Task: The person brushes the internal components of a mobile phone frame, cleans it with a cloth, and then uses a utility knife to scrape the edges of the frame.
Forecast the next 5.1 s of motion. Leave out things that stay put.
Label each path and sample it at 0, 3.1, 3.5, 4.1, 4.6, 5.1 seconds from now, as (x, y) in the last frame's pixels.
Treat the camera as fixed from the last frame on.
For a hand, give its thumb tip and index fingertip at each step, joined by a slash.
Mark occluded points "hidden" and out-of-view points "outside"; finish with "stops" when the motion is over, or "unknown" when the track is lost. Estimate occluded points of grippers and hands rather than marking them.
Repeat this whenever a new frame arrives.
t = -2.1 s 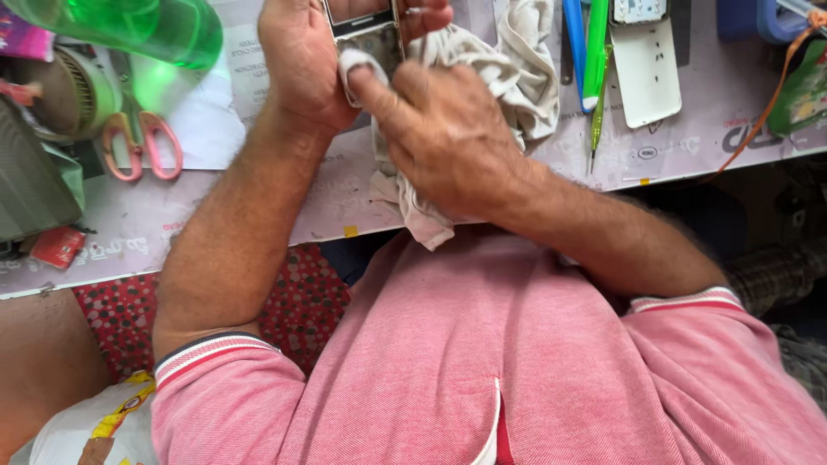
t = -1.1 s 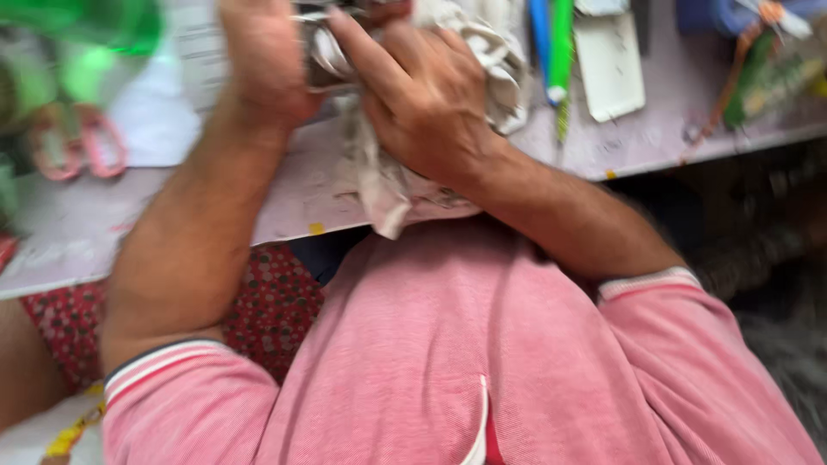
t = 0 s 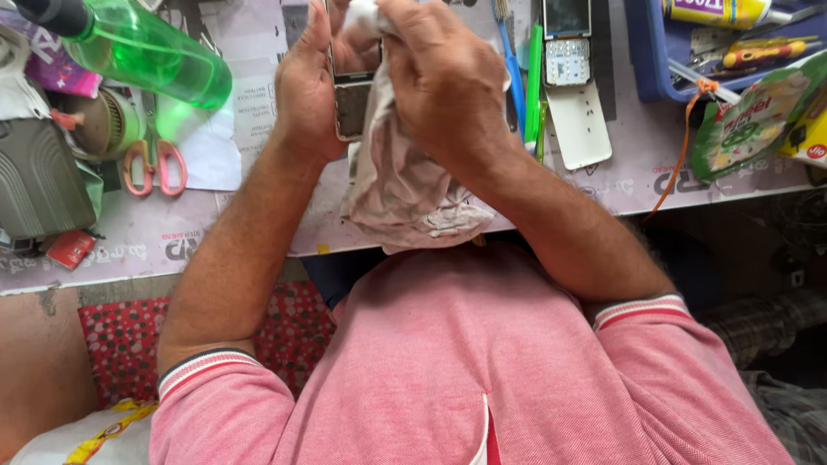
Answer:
mobile phone front frame: (359, 62) (334, 115) (332, 103) (331, 89) (337, 111) (321, 94)
off-white cleaning cloth: (407, 168) (450, 143) (457, 142) (397, 189) (408, 199) (409, 197)
right hand: (392, 60)/(386, 18) (577, 96)/(555, 59) (575, 78)/(568, 25) (324, 79)/(318, 47) (336, 79)/(306, 30) (373, 118)/(352, 79)

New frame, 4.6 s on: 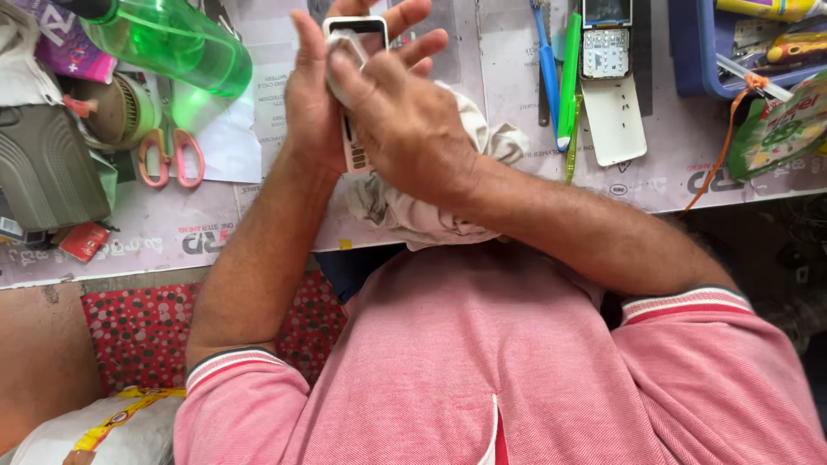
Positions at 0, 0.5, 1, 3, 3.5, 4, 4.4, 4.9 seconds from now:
mobile phone front frame: (358, 90) (340, 72) (358, 87) (295, 44) (300, 50) (323, 64) (339, 75) (332, 48)
off-white cleaning cloth: (433, 187) (430, 183) (435, 181) hidden hidden (417, 175) (413, 170) (447, 113)
left hand: (285, 9)/outside (288, 0)/outside (288, 9)/(382, 23) outside outside unknown
right hand: (360, 56)/(331, 2) (394, 98)/(374, 56) (370, 71)/(353, 47) unknown

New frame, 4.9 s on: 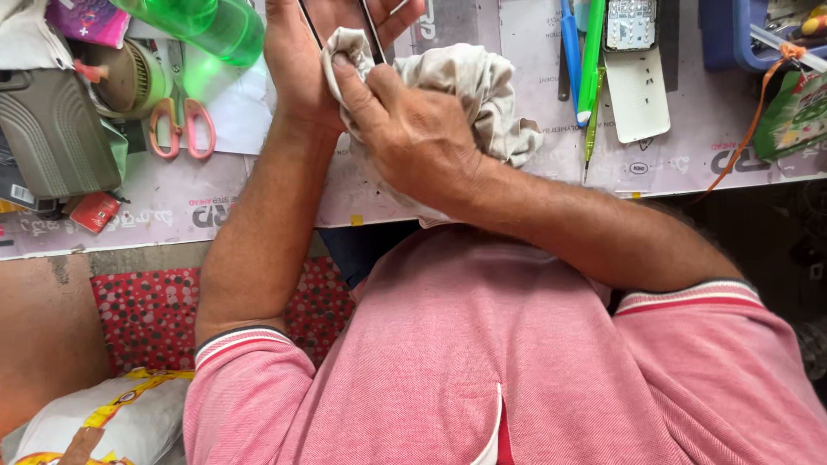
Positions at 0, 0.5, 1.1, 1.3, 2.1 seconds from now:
mobile phone front frame: (346, 28) (372, 64) (337, 45) (383, 21) (371, 57)
off-white cleaning cloth: (463, 97) (450, 157) (470, 93) (420, 156) (441, 158)
right hand: (360, 80)/(348, 33) (385, 53)/(370, 1) (372, 123)/(393, 65) (403, 77)/(412, 82) (388, 61)/(371, 14)

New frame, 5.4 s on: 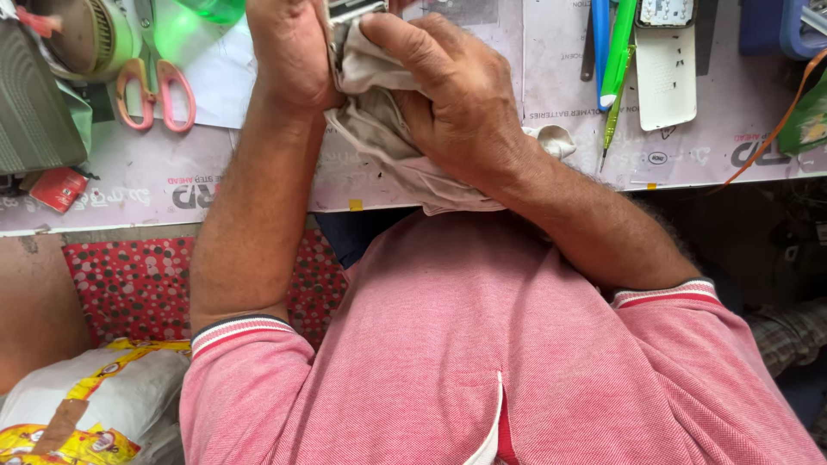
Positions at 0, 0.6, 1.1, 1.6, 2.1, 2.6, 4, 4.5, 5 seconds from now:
mobile phone front frame: hidden (363, 15) (382, 15) (386, 12) (393, 11) (379, 25) (350, 21) (354, 18) (358, 14)
off-white cleaning cloth: (401, 136) (432, 145) (430, 151) (435, 146) (428, 139) (440, 145) (438, 146) (436, 129) (428, 113)
right hand: (393, 76)/(380, 29) (399, 72)/(395, 20) (406, 78)/(406, 41) (404, 56)/(400, 15) (418, 72)/(415, 26) (427, 66)/(416, 32) (409, 80)/(396, 52) (442, 49)/(418, 0) (392, 95)/(397, 32)

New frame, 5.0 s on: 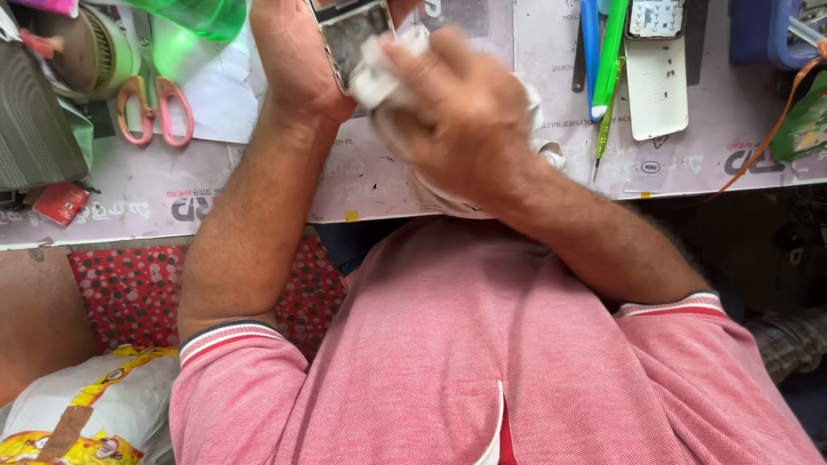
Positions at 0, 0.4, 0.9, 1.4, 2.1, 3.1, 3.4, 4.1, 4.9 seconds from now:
mobile phone front frame: (349, 18) (366, 25) (367, 25) (378, 33) (367, 31) (364, 19) (372, 14) (390, 5) (402, 23)
off-white cleaning cloth: (420, 116) (482, 103) (474, 95) (428, 168) (443, 149) (453, 154) (379, 141) (250, 126) (175, 185)
right hand: (384, 99)/(387, 37) (382, 119)/(388, 64) (372, 133)/(371, 85) (395, 144)/(392, 108) (433, 93)/(426, 50) (459, 129)/(453, 46) (464, 183)/(459, 124) (299, 202)/(266, 152) unknown

